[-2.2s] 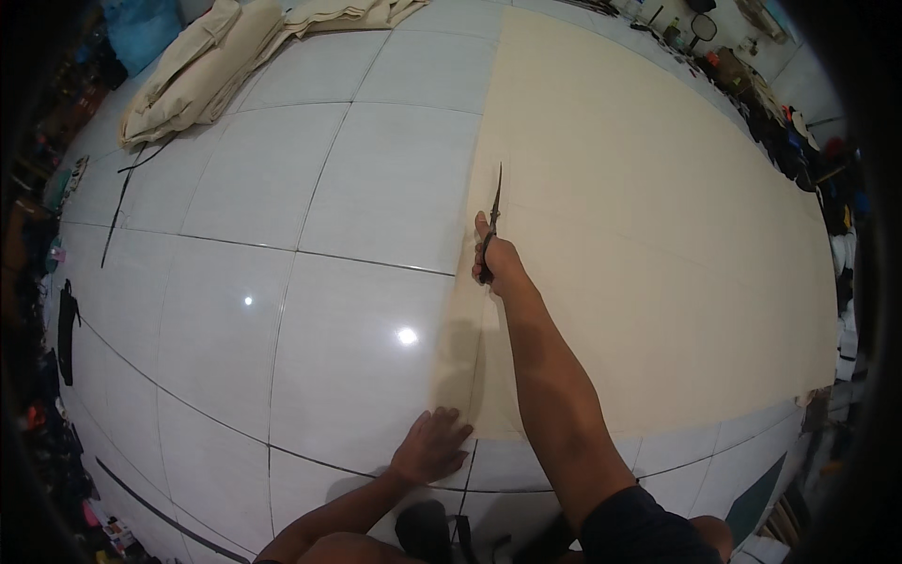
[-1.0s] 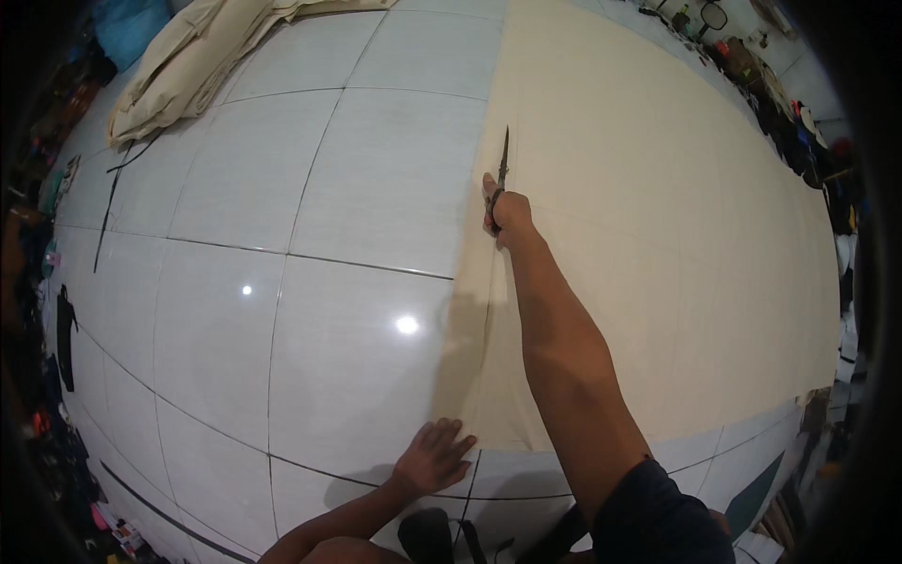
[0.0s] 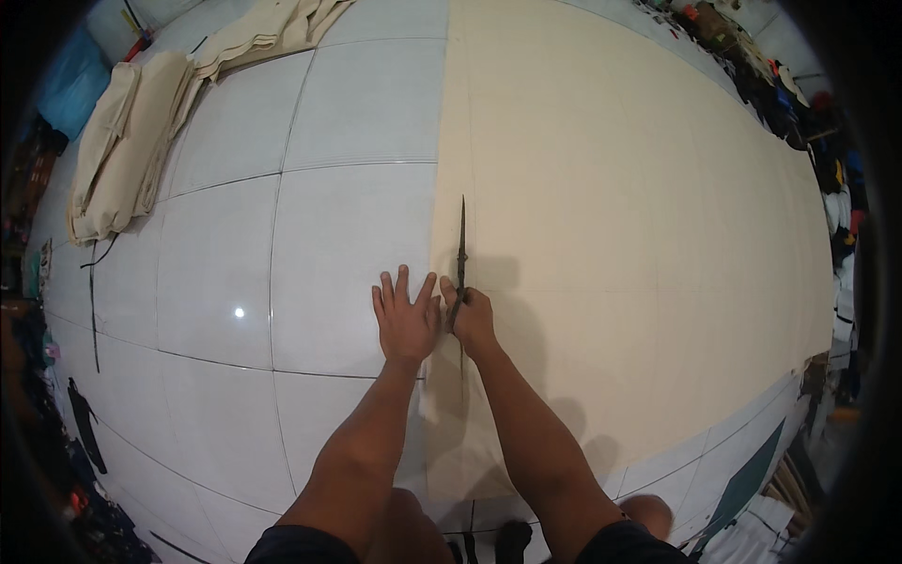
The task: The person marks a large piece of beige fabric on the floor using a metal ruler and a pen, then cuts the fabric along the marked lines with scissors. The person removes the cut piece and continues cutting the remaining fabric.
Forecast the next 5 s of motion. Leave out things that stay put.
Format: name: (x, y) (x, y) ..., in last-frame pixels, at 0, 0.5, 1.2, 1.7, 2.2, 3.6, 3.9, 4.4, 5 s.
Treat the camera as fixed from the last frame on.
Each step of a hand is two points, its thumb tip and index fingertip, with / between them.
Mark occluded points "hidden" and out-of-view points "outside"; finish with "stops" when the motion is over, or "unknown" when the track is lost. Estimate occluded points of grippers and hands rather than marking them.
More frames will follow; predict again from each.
large black scissors: (461, 264) (469, 274) (465, 241) (466, 216) (462, 185) (459, 117) (461, 101) (456, 100) (459, 89)
left hand: (436, 301)/(432, 276) (438, 317)/(433, 292) (436, 328)/(430, 305) (437, 330)/(430, 308) (437, 332)/(429, 311) (440, 331)/(429, 311) (439, 332)/(431, 309) (433, 107)/(429, 89) (439, 123)/(438, 106)
right hand: (446, 281)/(450, 310) (452, 296)/(458, 322) (450, 260)/(457, 286) (448, 233)/(457, 259) (449, 193)/(456, 224) (446, 115)/(454, 143) (448, 101)/(453, 129) (440, 102)/(447, 128) (448, 94)/(449, 120)

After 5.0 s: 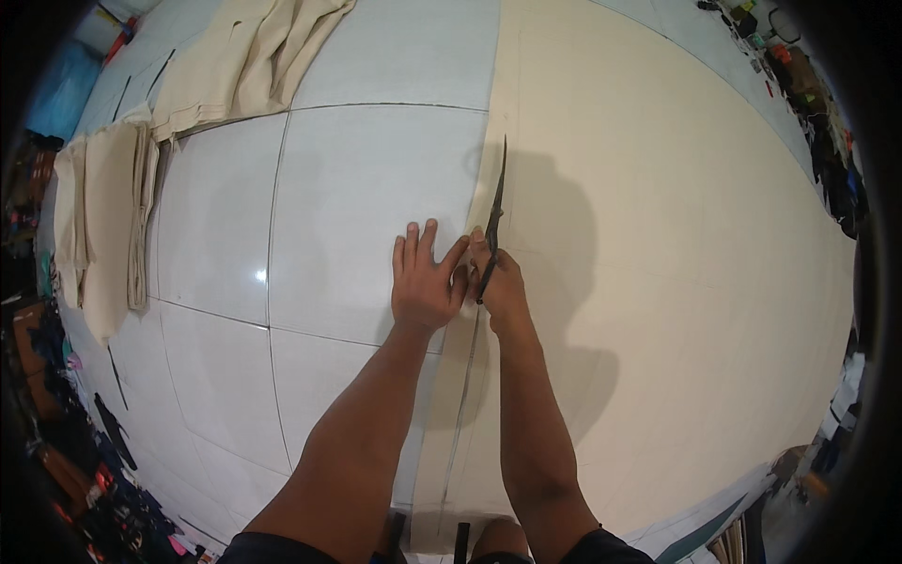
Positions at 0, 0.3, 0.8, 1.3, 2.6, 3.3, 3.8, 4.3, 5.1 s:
large black scissors: (495, 220) (496, 221) (499, 195) (502, 166) (506, 84) (503, 68) (511, 49) (513, 33) (516, 16)
left hand: (460, 269)/(462, 238) (461, 272)/(460, 242) (463, 276)/(461, 245) (460, 277)/(459, 248) (464, 282)/(458, 254) (464, 286)/(458, 258) (467, 287)/(460, 260) (465, 290)/(458, 267) (467, 291)/(458, 270)
right hand: (478, 233)/(473, 270) (476, 234)/(477, 265) (480, 203)/(484, 237) (483, 169)/(487, 207) (491, 74)/(492, 115) (489, 58)/(492, 92) (496, 38)/(499, 69) (496, 23)/(504, 50) (497, 8)/(510, 31)

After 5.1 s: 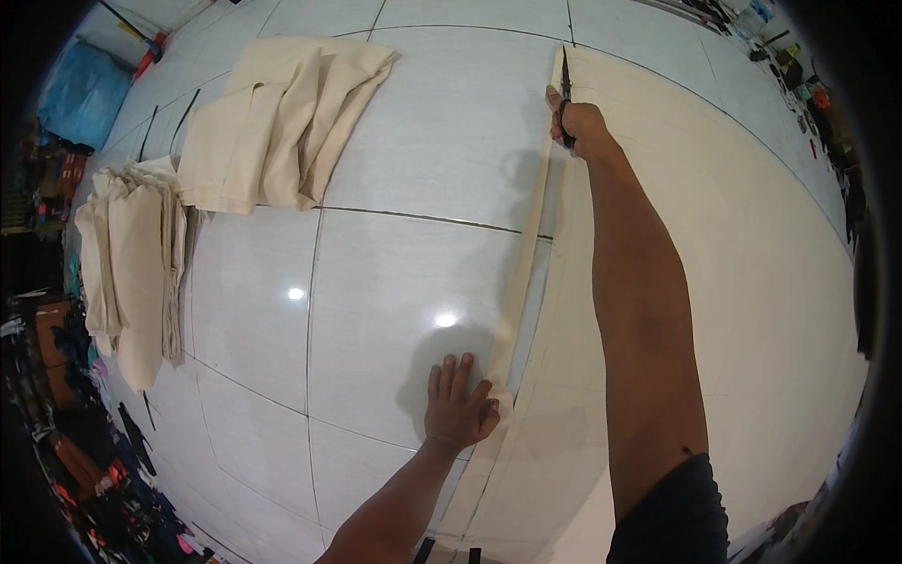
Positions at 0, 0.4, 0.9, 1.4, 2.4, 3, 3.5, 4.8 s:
large black scissors: (565, 96) (569, 92) (557, 128) (585, 492) outside outside outside hidden
narrow beige fabric strip: (499, 392) (495, 391) (482, 364) (486, 362) (398, 507) outside outside hidden
left hand: (492, 402)/(485, 382) (488, 401)/(483, 380) (489, 397)/(482, 379) (481, 384)/(479, 366) (258, 530)/(254, 525) outside outside unknown
right hand: (545, 84)/(558, 115) (552, 70)/(562, 109) (542, 168)/(568, 193) (571, 504)/(598, 500) outside outside outside unknown

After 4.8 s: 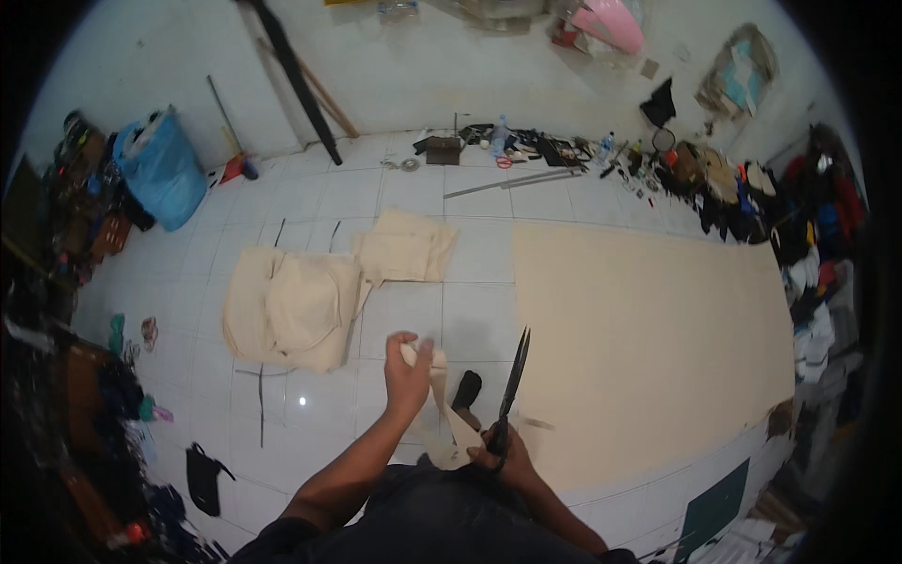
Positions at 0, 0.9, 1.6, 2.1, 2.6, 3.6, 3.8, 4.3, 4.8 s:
large black scissors: (509, 398) (541, 303) (485, 362) (454, 402) (424, 516) (431, 520) outside outside outside
narrow beige fabric strip: (434, 384) (316, 220) (235, 143) (235, 98) hidden hidden hidden hidden hidden
left hand: (431, 354)/(418, 346) (296, 214)/(294, 221) (214, 121)/(213, 117) (325, 188)/(333, 186) (431, 319)/(427, 313) (664, 516)/(662, 515) (623, 483)/(620, 473) (656, 483)/(647, 474) (720, 478)/(713, 473)
right hand: (467, 452)/(481, 438) (526, 326)/(534, 332) (458, 367)/(460, 380) (428, 392)/(419, 418) (404, 503)/(387, 512) (442, 513)/(424, 501) (476, 563)/(455, 559) outside outside

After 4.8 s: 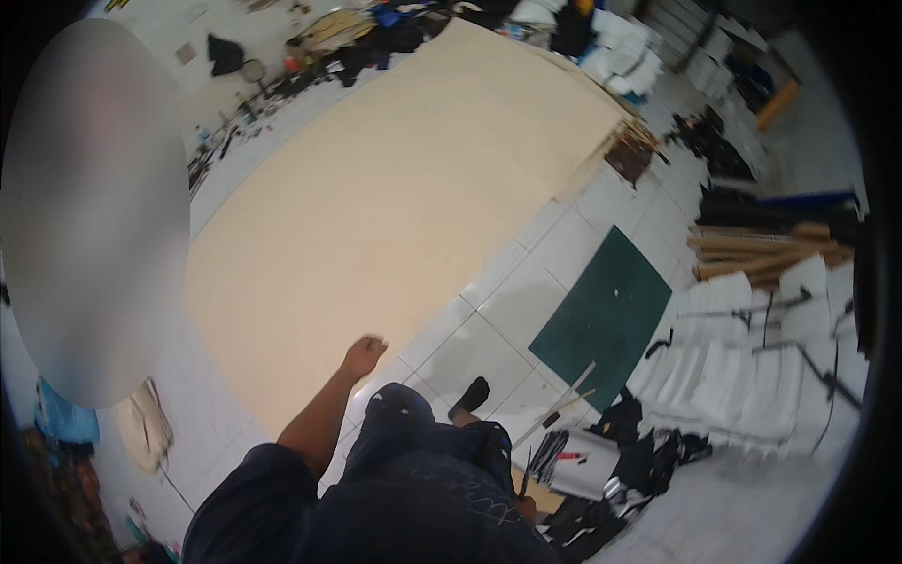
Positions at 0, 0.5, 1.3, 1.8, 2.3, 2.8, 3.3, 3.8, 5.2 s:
large black scissors: (524, 482) (599, 349) (444, 452) (341, 490) (268, 507) (256, 446) (280, 418) (287, 421) (279, 436)
large beige fabric sheet: (395, 197) (395, 197) (395, 197) (395, 197) (395, 197) (395, 197) (276, 325) stops
left hand: (388, 349)/(380, 345) (353, 467)/(349, 471) (267, 499)/(269, 504) (195, 440)/(196, 434) (163, 414)/(163, 415) (174, 365)/(173, 359) (218, 329)/(213, 312) (219, 330)/(214, 314) unknown
right hand: (511, 492)/(516, 504) (590, 353)/(596, 367) (437, 473)/(451, 478) (377, 549)/(387, 555) (254, 511)/(262, 519) (245, 456)/(254, 460) (275, 427)/(284, 431) (279, 427)/(287, 433) (270, 442)/(281, 448)

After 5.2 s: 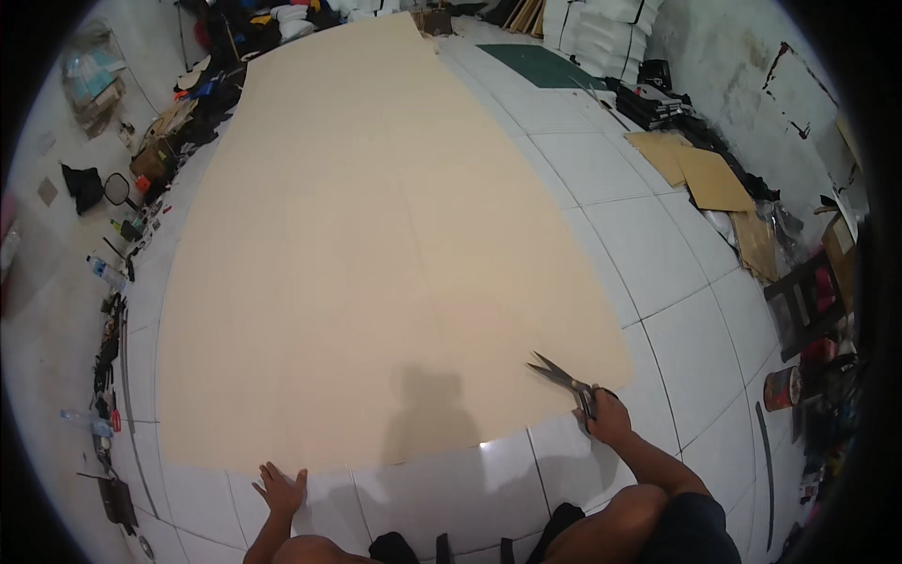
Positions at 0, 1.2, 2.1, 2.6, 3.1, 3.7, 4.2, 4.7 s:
large black scissors: (571, 382) (579, 395) (576, 395) (576, 394) (581, 389) (642, 411) (734, 535) outside
large beige fabric sheet: (366, 211) (324, 213) (340, 236) stops
right hand: (578, 413)/(597, 388) (582, 427)/(601, 413) (584, 423)/(597, 409) (584, 423)/(592, 409) (585, 425)/(598, 403) (672, 412)/(684, 407) outside/(757, 562) unknown

